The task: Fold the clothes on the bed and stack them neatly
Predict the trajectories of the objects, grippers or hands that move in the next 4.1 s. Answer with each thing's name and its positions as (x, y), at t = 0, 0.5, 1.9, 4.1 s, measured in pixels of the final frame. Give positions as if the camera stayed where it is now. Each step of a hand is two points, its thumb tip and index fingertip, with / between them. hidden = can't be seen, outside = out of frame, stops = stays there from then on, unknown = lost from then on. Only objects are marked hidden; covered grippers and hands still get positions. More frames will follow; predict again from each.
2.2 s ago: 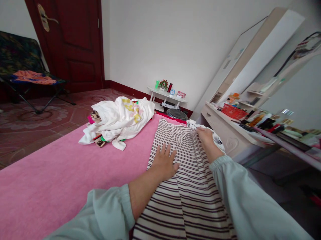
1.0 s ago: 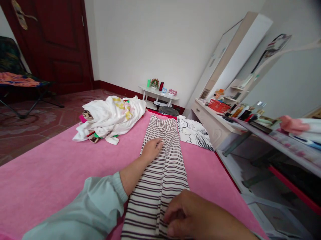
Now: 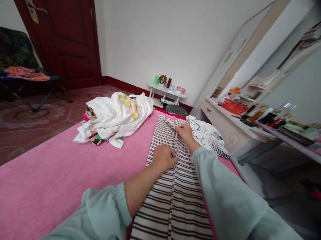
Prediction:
cream and dark striped shirt: (173, 170) (174, 168) (170, 163) (180, 196)
left hand: (177, 158)/(174, 158) (174, 153)/(175, 150) (165, 145)/(168, 142) (156, 217)/(149, 222)
right hand: (177, 128)/(176, 130) (174, 129)/(171, 128) (165, 129)/(164, 127) (226, 227)/(206, 228)

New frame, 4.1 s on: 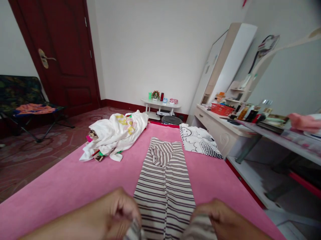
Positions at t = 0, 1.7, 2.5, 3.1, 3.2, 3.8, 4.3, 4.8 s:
cream and dark striped shirt: (165, 187) (166, 162) (168, 165) (165, 161) (165, 160) (165, 162) (167, 163) (166, 160)
left hand: (144, 200)/(142, 211) (166, 157)/(163, 147) (157, 172)/(155, 161) (167, 181)/(168, 166) (168, 179)/(168, 164) (165, 145)/(161, 139) (163, 141)/(159, 136) (156, 154)/(151, 145)
right hand: (196, 201)/(189, 211) (173, 153)/(177, 146) (187, 167)/(187, 159) (169, 173)/(170, 161) (169, 172)/(170, 161) (170, 146)/(173, 141) (171, 142)/(175, 139) (176, 156)/(181, 149)

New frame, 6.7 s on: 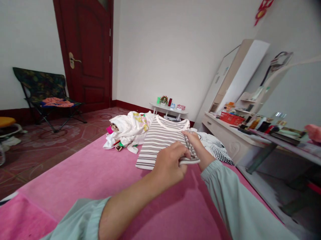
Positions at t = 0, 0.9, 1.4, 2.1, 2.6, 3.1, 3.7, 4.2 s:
cream and dark striped shirt: (161, 140) (176, 171) (182, 168) stops
left hand: (181, 164)/(189, 161) (162, 173)/(156, 165) (168, 170)/(165, 159) (179, 161)/(176, 152) (179, 153)/(171, 143) (181, 157)/(176, 147) (180, 156)/(175, 148) unknown
right hand: (183, 133)/(183, 133) (192, 160)/(192, 154) (198, 155)/(196, 150) (185, 158)/(183, 153) (185, 157)/(191, 153) (184, 159)/(187, 153) stops

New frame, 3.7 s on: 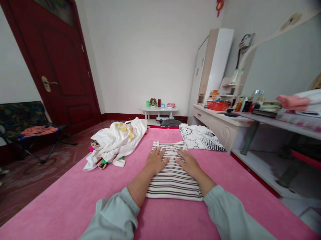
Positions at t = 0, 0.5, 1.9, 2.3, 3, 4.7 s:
cream and dark striped shirt: (172, 168) (172, 168) (171, 169) (174, 168) (178, 168) (200, 135)

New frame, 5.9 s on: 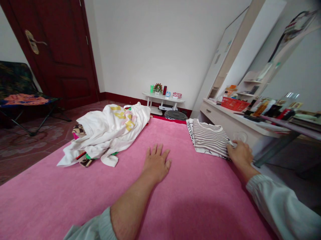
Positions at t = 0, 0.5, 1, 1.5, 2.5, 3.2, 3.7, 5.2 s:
white T-shirt with yellow and pink lettering: (113, 129) (113, 129) (113, 129) (113, 129) (119, 127) (123, 128) (115, 128) (138, 161)
right hand: (228, 143)/(233, 142) (234, 147)/(232, 145) (201, 142)/(207, 138) (187, 161)/(187, 152) (181, 166)/(177, 161) (180, 167)/(177, 162) (181, 168)/(177, 162) (155, 218)/(152, 204)

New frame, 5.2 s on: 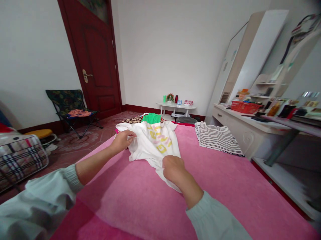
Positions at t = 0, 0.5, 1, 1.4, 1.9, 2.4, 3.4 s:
white T-shirt with yellow and pink lettering: (155, 145) (180, 139) (174, 143) (173, 143) (171, 146) (173, 148) (182, 146)
left hand: (133, 138)/(136, 137) (141, 149)/(150, 141) (148, 152)/(151, 148) (150, 155)/(153, 151) (150, 141)/(147, 137) (159, 163)/(162, 151) (165, 142)/(164, 134)
right hand: (166, 173)/(165, 168) (224, 135)/(225, 132) (198, 158)/(199, 143) (205, 145)/(206, 143) (199, 141)/(202, 140) (192, 142)/(194, 136) (195, 145)/(198, 140)

